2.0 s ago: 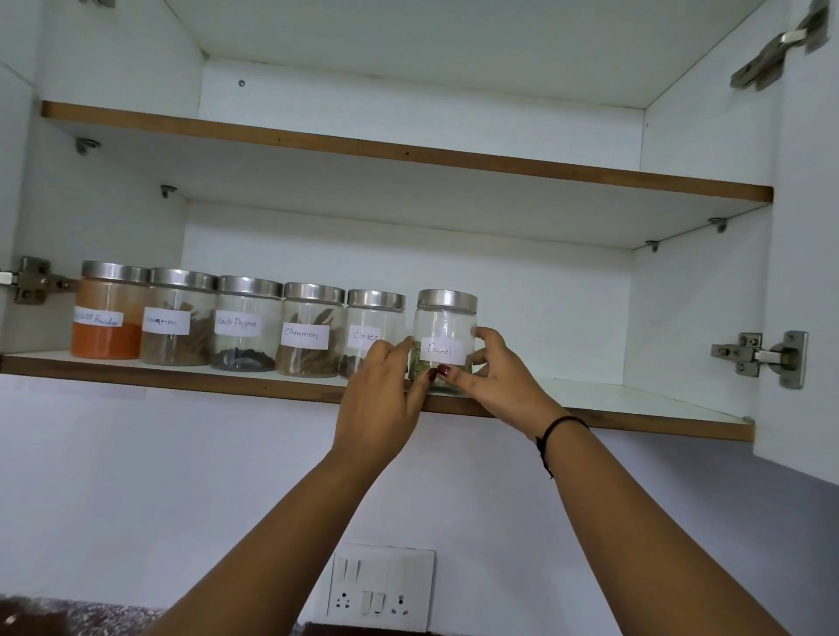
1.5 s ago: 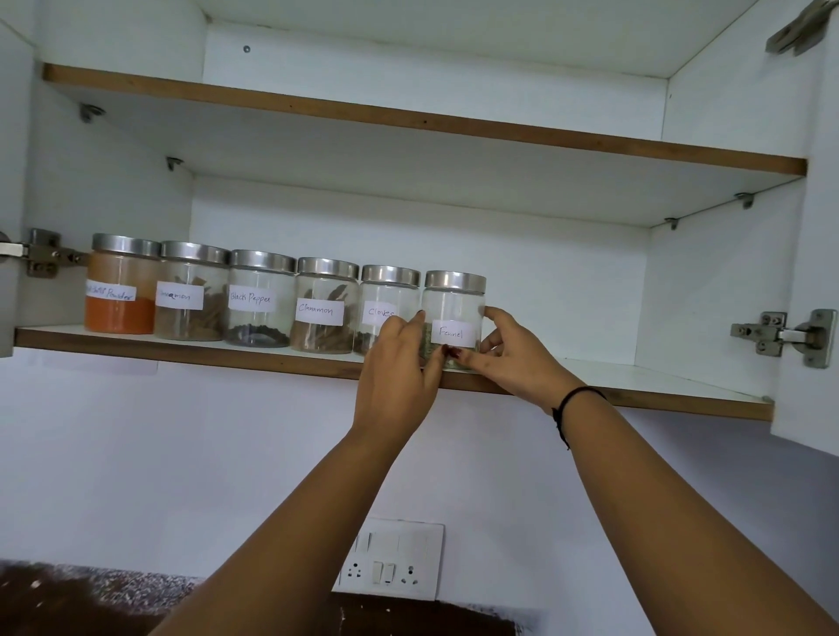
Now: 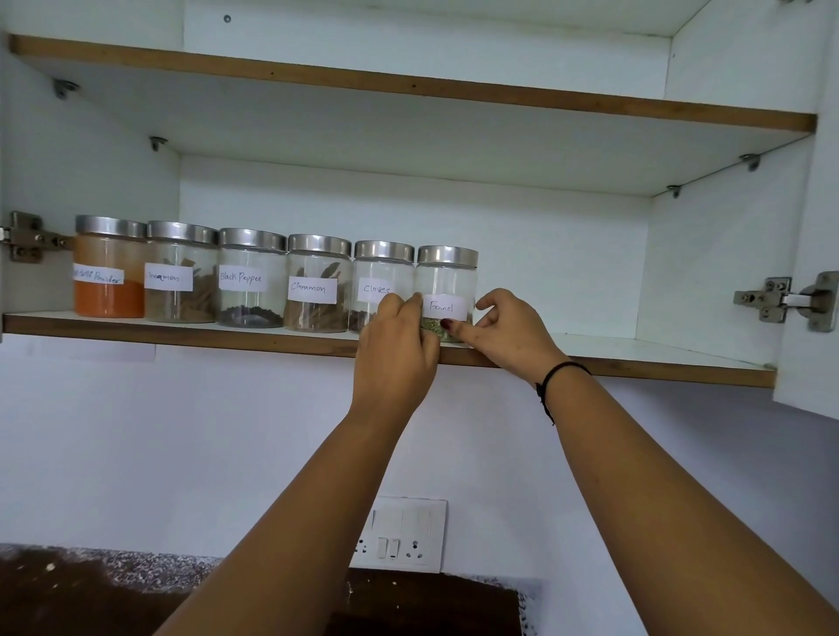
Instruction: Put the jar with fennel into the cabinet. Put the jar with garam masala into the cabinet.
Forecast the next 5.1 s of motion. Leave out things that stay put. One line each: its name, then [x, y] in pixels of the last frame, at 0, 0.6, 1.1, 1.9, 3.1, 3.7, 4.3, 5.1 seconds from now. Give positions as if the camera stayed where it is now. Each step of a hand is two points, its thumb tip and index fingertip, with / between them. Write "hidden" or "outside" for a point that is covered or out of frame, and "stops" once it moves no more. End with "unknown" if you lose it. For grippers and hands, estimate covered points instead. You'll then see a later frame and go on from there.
fennel jar with silver lid: [446, 294] [445, 294] [448, 293] [454, 292] [508, 303] hidden hidden hidden
left hand: [420, 325]/[417, 293] [422, 321]/[418, 291] [427, 320]/[422, 292] [426, 321]/[420, 290] [491, 562]/[511, 532] outside outside outside
right hand: [444, 319]/[477, 302] [446, 314]/[479, 307] [445, 314]/[480, 308] [446, 318]/[487, 321] [581, 618]/[576, 604] outside outside outside

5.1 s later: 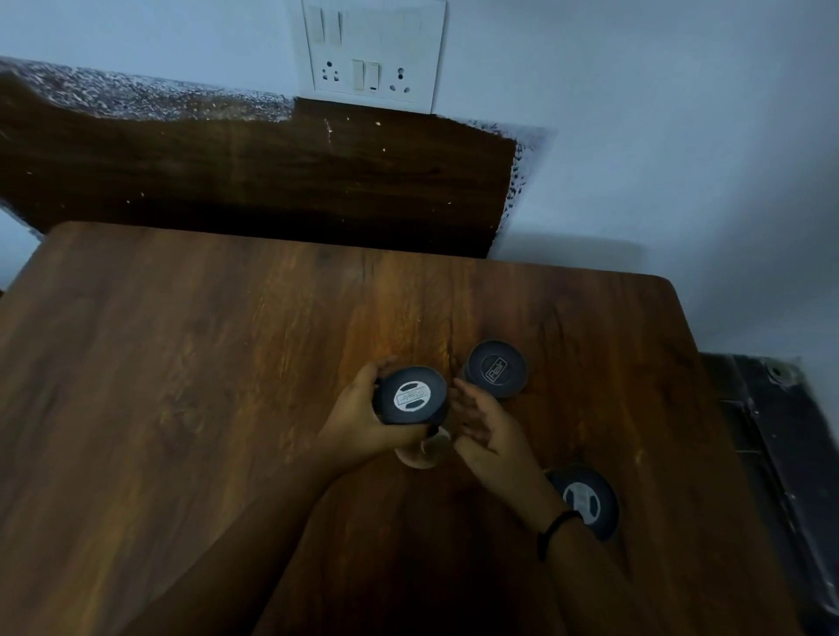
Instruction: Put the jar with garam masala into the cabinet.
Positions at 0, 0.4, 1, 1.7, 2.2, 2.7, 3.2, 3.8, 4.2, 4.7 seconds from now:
garam masala jar with grey lid: [414, 413] [397, 404] [282, 375] [272, 328] [295, 324] [319, 320] [299, 314] [338, 278] [385, 167] hidden
left hand: [429, 431]/[399, 366] [393, 369]/[373, 327] [247, 298]/[294, 256] [253, 300]/[336, 305] unknown
right hand: [453, 437]/[454, 382] [412, 442]/[430, 383] [313, 405]/[345, 342] [335, 350]/[331, 312] unknown

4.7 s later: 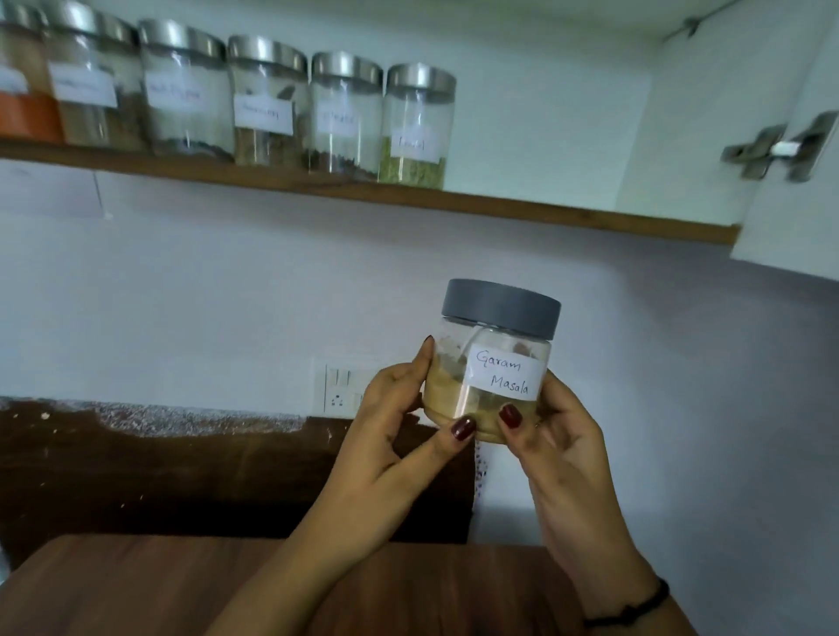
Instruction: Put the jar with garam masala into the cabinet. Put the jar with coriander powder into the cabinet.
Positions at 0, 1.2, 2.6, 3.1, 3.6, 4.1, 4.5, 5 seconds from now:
garam masala jar with grey lid: [489, 362] [510, 132] [491, 140] [490, 140] [490, 139] [492, 139] [492, 139] hidden
left hand: [460, 421]/[437, 340] [491, 164]/[465, 150] [477, 168]/[455, 160] [480, 178]/[461, 142] [476, 180]/[456, 149] [475, 167]/[460, 160] [484, 263]/[496, 276] [525, 510]/[548, 546]
right hand: [492, 409]/[504, 351] [515, 155]/[521, 139] [514, 173]/[524, 177] [523, 171]/[522, 174] [522, 181]/[519, 191] [522, 268]/[518, 273] [557, 393]/[544, 400] [584, 541]/[580, 552]

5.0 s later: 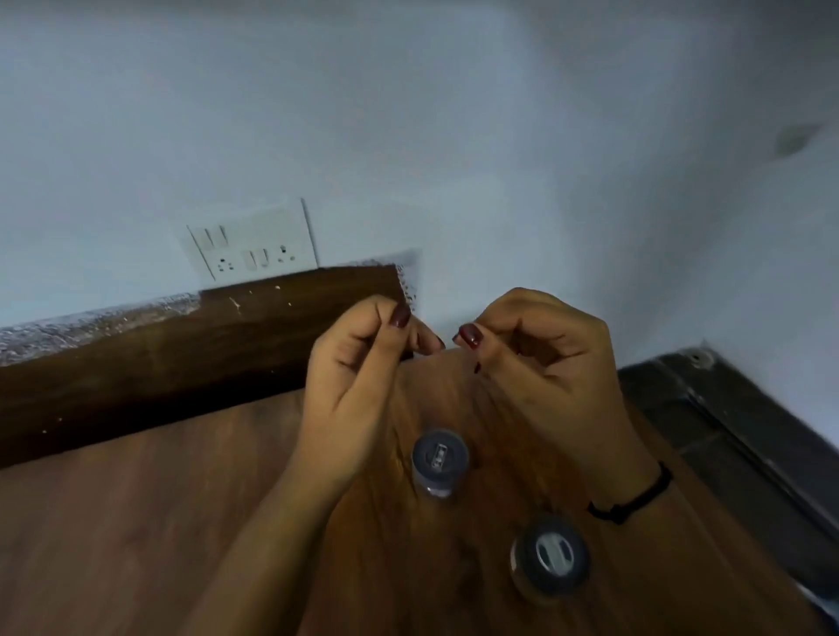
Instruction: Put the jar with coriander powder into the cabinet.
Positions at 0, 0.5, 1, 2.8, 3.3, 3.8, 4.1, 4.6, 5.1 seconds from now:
coriander powder jar with grey lid: [549, 560] [549, 560] [560, 559] [373, 456] [338, 471] [336, 438] [327, 416] [349, 407] [343, 406]
left hand: [400, 314]/[430, 343] [516, 461]/[538, 489] [574, 576]/[553, 518] [354, 480]/[364, 421] [294, 436]/[355, 413] [291, 428]/[355, 407] [282, 404]/[337, 389] [283, 388]/[339, 381] [291, 384]/[349, 372]
right hand: [467, 326]/[465, 339] [538, 483]/[537, 472] [571, 569]/[566, 519] [398, 472]/[396, 435] [384, 455]/[366, 434] [386, 416]/[386, 419] [347, 435]/[370, 391] [351, 422]/[348, 407] [392, 400]/[376, 367]

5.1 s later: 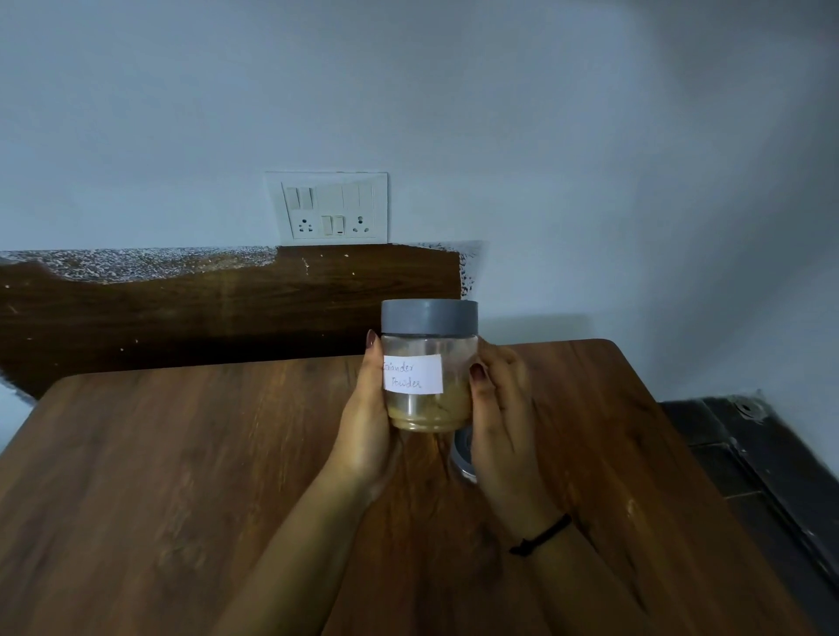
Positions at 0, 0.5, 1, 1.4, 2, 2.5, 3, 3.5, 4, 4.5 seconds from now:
coriander powder jar with grey lid: [429, 365] [438, 323] [534, 142] outside outside outside outside outside outside outside
left hand: [382, 336]/[426, 338] [398, 301]/[443, 295] [493, 207]/[464, 143] outside outside outside outside outside outside outside
right hand: [476, 367]/[463, 335] [435, 387]/[472, 320] [515, 232]/[559, 161] outside outside outside outside outside outside outside

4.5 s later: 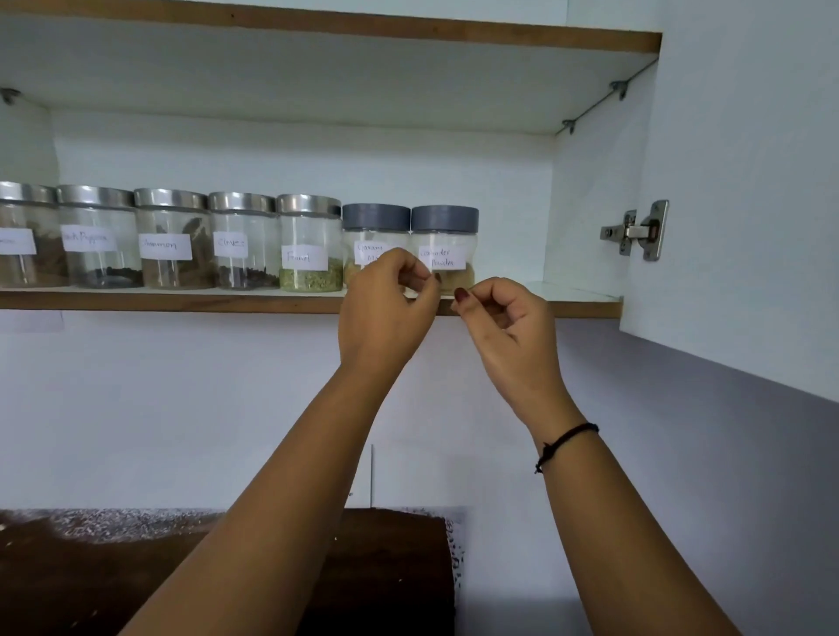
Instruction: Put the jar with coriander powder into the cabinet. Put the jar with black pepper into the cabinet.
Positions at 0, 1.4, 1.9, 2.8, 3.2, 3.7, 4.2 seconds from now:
black pepper jar with grey lid: outside outside outside outside outside outside [433, 629]
left hand: [432, 279]/[428, 280] outside outside outside outside [368, 618]/[397, 630] [381, 606]/[462, 619]
right hand: [462, 292]/[457, 308] outside outside outside outside outside outside

